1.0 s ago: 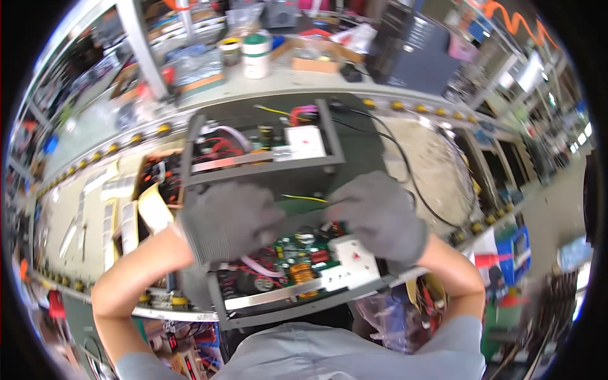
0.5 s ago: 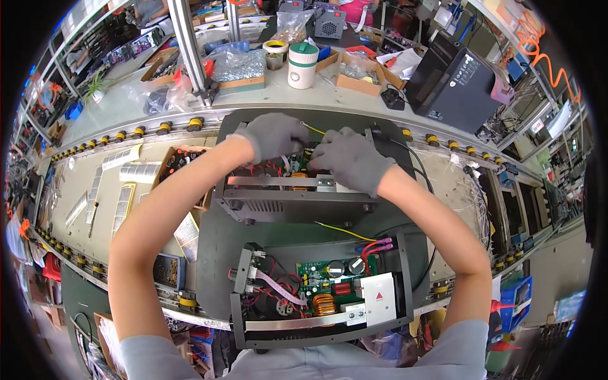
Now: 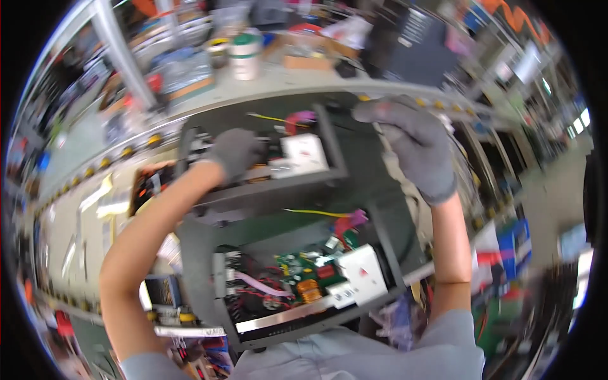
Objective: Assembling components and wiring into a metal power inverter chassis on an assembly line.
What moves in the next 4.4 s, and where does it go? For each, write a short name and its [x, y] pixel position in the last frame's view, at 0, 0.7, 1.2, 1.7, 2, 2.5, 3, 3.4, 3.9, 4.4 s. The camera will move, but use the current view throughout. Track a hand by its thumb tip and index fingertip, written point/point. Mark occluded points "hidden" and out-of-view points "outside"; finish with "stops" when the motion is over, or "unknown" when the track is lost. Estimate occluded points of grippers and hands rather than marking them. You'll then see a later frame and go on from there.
blue hot glue gun: hidden [496, 267] [558, 251] [298, 109] [273, 113] [258, 128] [282, 123] [366, 271] [340, 281] [360, 261]
left hand: [252, 159]/[252, 157] [235, 162]/[243, 156] [232, 152]/[236, 151] [244, 159]/[247, 161] [239, 163]/[248, 165] [236, 156]/[240, 144] [243, 152]/[244, 140] [240, 121]/[241, 114] [241, 125]/[240, 119] [240, 126]/[242, 120]
right hand: [375, 131]/[354, 123] [486, 269]/[486, 270] [525, 263]/[530, 243] [337, 151]/[332, 125] [319, 139]/[312, 116] [297, 144]/[314, 136] [325, 157]/[324, 133] [397, 299]/[392, 262] [376, 305]/[369, 276] [386, 290]/[387, 264]

